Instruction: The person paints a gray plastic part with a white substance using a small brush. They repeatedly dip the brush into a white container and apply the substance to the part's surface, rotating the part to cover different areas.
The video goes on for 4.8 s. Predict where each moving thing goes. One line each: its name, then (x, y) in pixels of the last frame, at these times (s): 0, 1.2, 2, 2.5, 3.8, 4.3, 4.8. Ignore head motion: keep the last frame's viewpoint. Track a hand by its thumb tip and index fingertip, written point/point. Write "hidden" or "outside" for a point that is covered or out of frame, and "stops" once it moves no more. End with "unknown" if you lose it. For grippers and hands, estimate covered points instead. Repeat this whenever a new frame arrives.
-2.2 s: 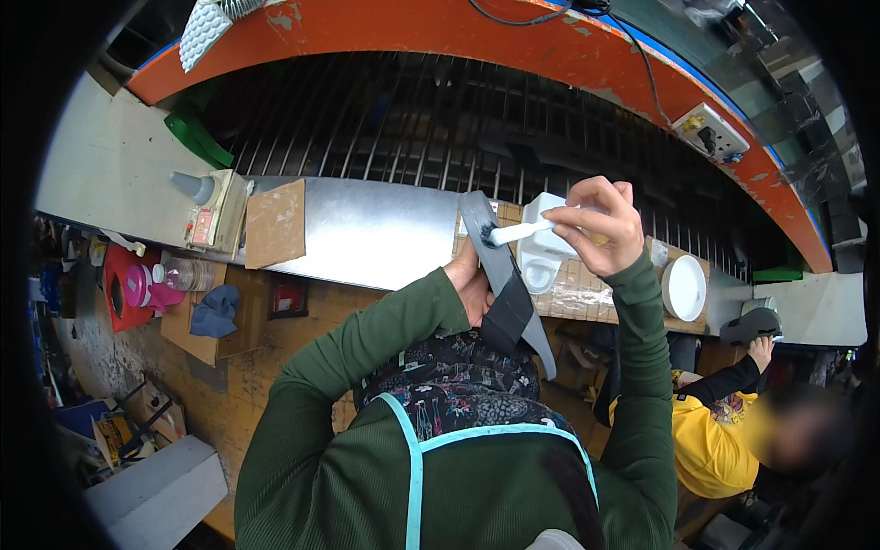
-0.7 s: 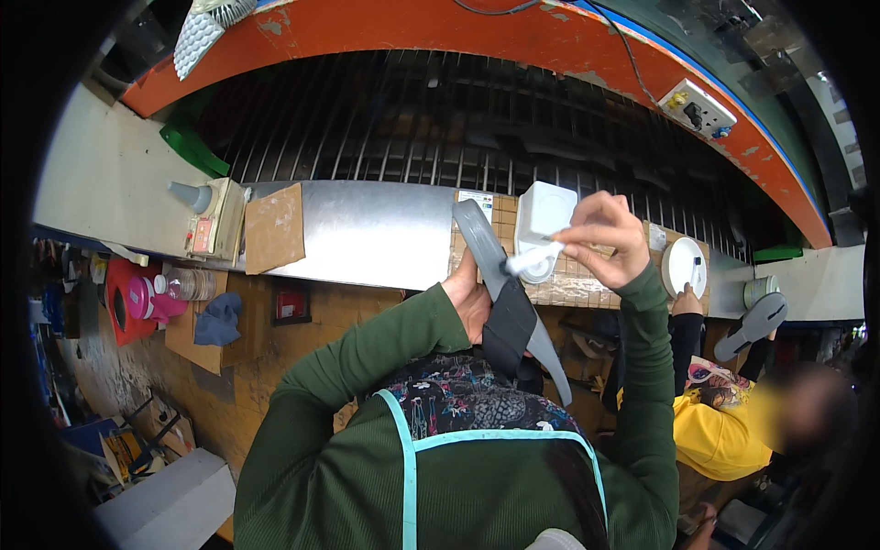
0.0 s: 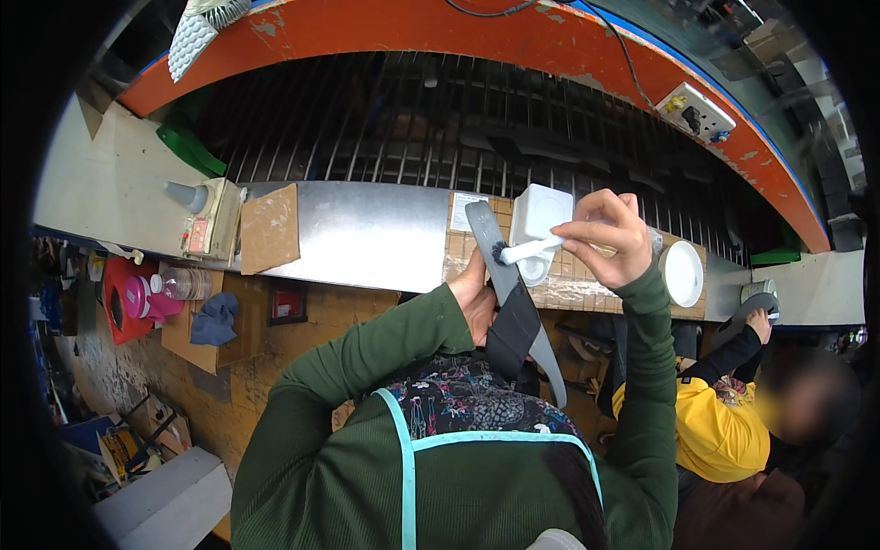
small white brush with dark bristles: (538, 246) (554, 266) (559, 244) (542, 275) (562, 299) (551, 282) (541, 294)
gray sandal with black straps: (513, 302) (523, 306) (517, 285) (515, 304) (414, 180) (362, 237) (401, 221)
left hand: (479, 232)/(534, 280) (489, 234)/(536, 281) (497, 238)/(533, 272) (506, 268)/(531, 258) (393, 194)/(381, 172) (322, 241)/(346, 225) (371, 216)/(384, 199)
right hand: (564, 247)/(558, 230) (581, 267)/(577, 252) (587, 249)/(585, 229) (564, 275)/(558, 255) (547, 304)/(569, 286) (547, 287)/(549, 286) (545, 294)/(539, 296)

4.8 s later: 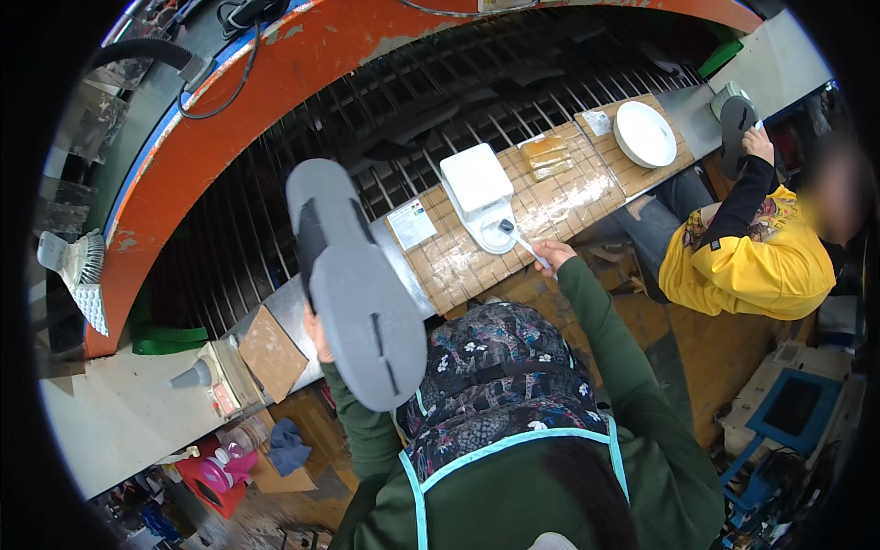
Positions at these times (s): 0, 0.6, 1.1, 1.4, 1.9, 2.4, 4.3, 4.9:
small white brush with dark bristles: (527, 246) (504, 231) (515, 173) (517, 169) (528, 169) (526, 181) (522, 214) (520, 226)
gray sandal with black straps: (353, 282) (444, 228) (456, 231) (460, 225) (469, 222) (468, 216) (447, 212) (455, 210)
left hand: (326, 299)/(327, 274) (437, 264)/(422, 242) (455, 274)/(436, 250) (457, 272)/(440, 245) (463, 273)/(444, 239) (460, 265)/(441, 226) (440, 253)/(422, 226) (450, 251)/(431, 225)
right hand: (529, 244)/(526, 249) (520, 246)/(520, 227) (537, 193)/(542, 171) (544, 186)/(546, 160) (561, 183)/(562, 161) (556, 192)/(555, 170) (552, 224)/(556, 199) (556, 230)/(551, 209)

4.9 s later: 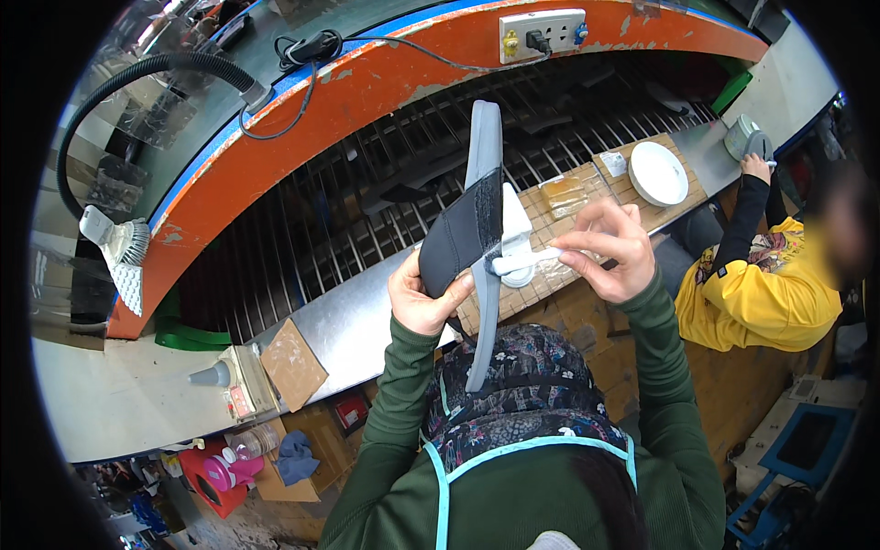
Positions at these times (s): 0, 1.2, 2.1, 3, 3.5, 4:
small white brush with dark bristles: (533, 257) (535, 299) (519, 253) (531, 255) (532, 271) (529, 286)
gray sandal with black straps: (477, 241) (435, 230) (448, 237) (459, 225) (450, 225) (439, 229)
left hand: (471, 276)/(455, 253) (457, 267)/(420, 249) (471, 290)/(436, 257) (478, 280)/(442, 242) (471, 272)/(432, 239) (457, 264)/(420, 235)
right hand: (565, 261)/(560, 242) (549, 313)/(545, 298) (541, 263)/(539, 244) (554, 262)/(551, 243) (554, 279)/(551, 262) (548, 294)/(545, 275)

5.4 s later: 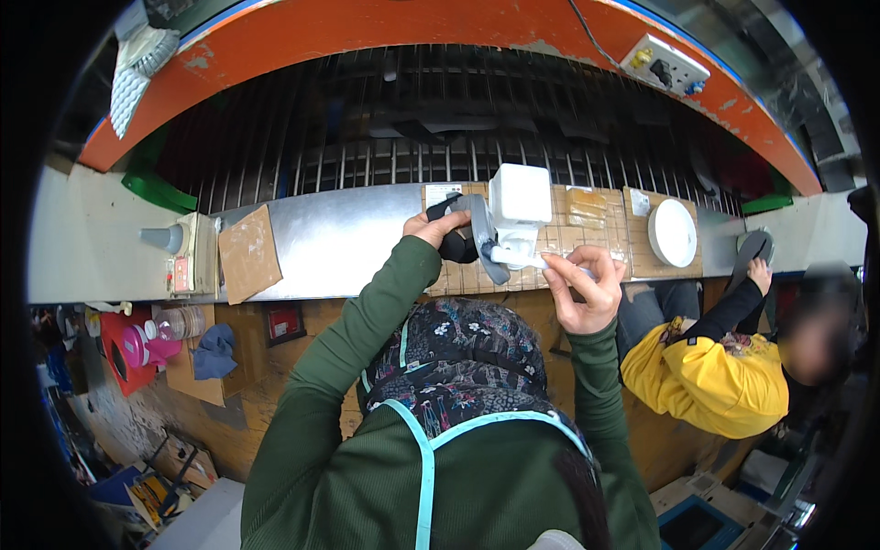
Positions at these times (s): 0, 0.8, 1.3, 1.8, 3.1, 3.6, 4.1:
small white brush with dark bristles: (529, 260) (527, 252) (507, 275) (481, 295) (533, 238) (540, 288) (560, 252)
gray sandal with black straps: (474, 236) (482, 241) (440, 210) (439, 193) (476, 222) (477, 212) (498, 230)
left hand: (465, 213)/(461, 213) (468, 226)/(477, 242) (411, 207)/(442, 197) (413, 232)/(434, 200) (446, 250)/(471, 221) (441, 263)/(470, 228) (460, 269)/(491, 225)
right hand: (546, 272)/(546, 256) (547, 256)/(544, 240) (529, 286)/(527, 270) (497, 302)/(499, 284) (544, 256)/(552, 240) (549, 301)/(558, 286) (566, 270)/(579, 255)

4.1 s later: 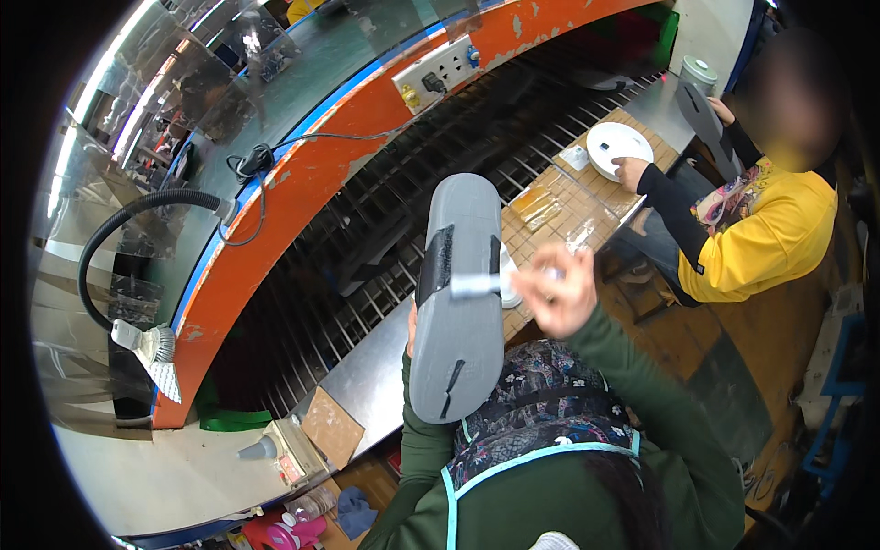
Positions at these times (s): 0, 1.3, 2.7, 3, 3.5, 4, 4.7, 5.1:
small white brush with dark bristles: (498, 282) (526, 314) (434, 348) (437, 348) (445, 347) (515, 336) (521, 269) (505, 260)
gray sandal with black straps: (458, 298) (455, 277) (277, 370) hidden hidden hidden hidden hidden
left hand: (449, 347)/(454, 297) (454, 318)/(435, 278) (268, 378)/(272, 377) (263, 384)/(268, 384) (259, 394)/(264, 392) (339, 293)/(349, 295) (348, 329)/(325, 330) (353, 332)/(340, 328)
right hand: (516, 290)/(512, 272) (536, 319)/(529, 311) (440, 351)/(429, 352) (444, 345)/(431, 348) (451, 348)/(440, 347) (519, 336)/(509, 333) (511, 281)/(516, 282) (481, 287)/(496, 272)

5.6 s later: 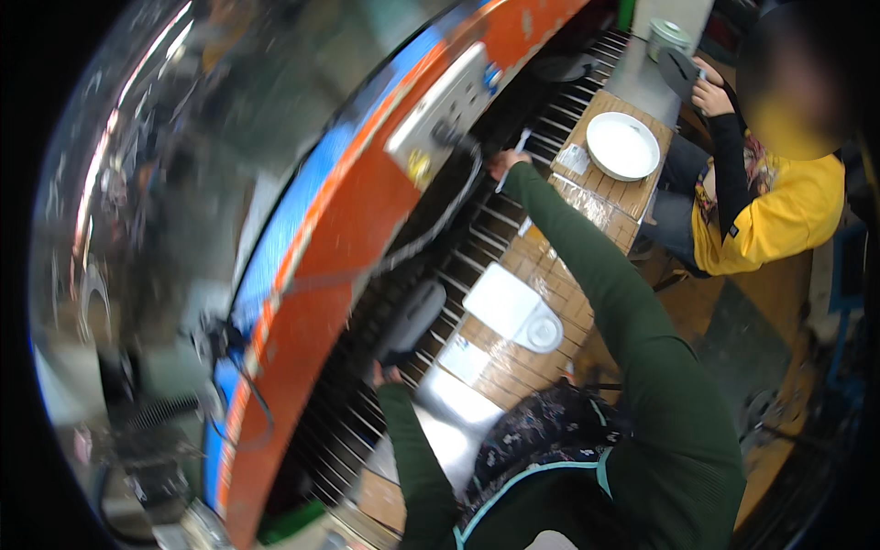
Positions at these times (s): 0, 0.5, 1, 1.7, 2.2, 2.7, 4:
small white brush with dark bristles: (513, 159) hidden hidden (604, 269) (575, 280) (546, 290) (555, 289)
gray sandal with black straps: hidden hidden hidden (559, 267) (553, 327) (469, 373) (478, 406)
left hand: (369, 360)/(376, 355) (370, 365)/(363, 361) (352, 394)/(361, 404) (455, 297)/(515, 291) (498, 337)/(517, 321) (412, 376)/(422, 358) (428, 432)/(434, 404)
right hand: (502, 148)/(494, 154) (477, 126)/(487, 133) (475, 127)/(491, 133) (584, 251)/(567, 225) (549, 296)/(532, 281) (533, 301)/(537, 292) (546, 279)/(538, 281)

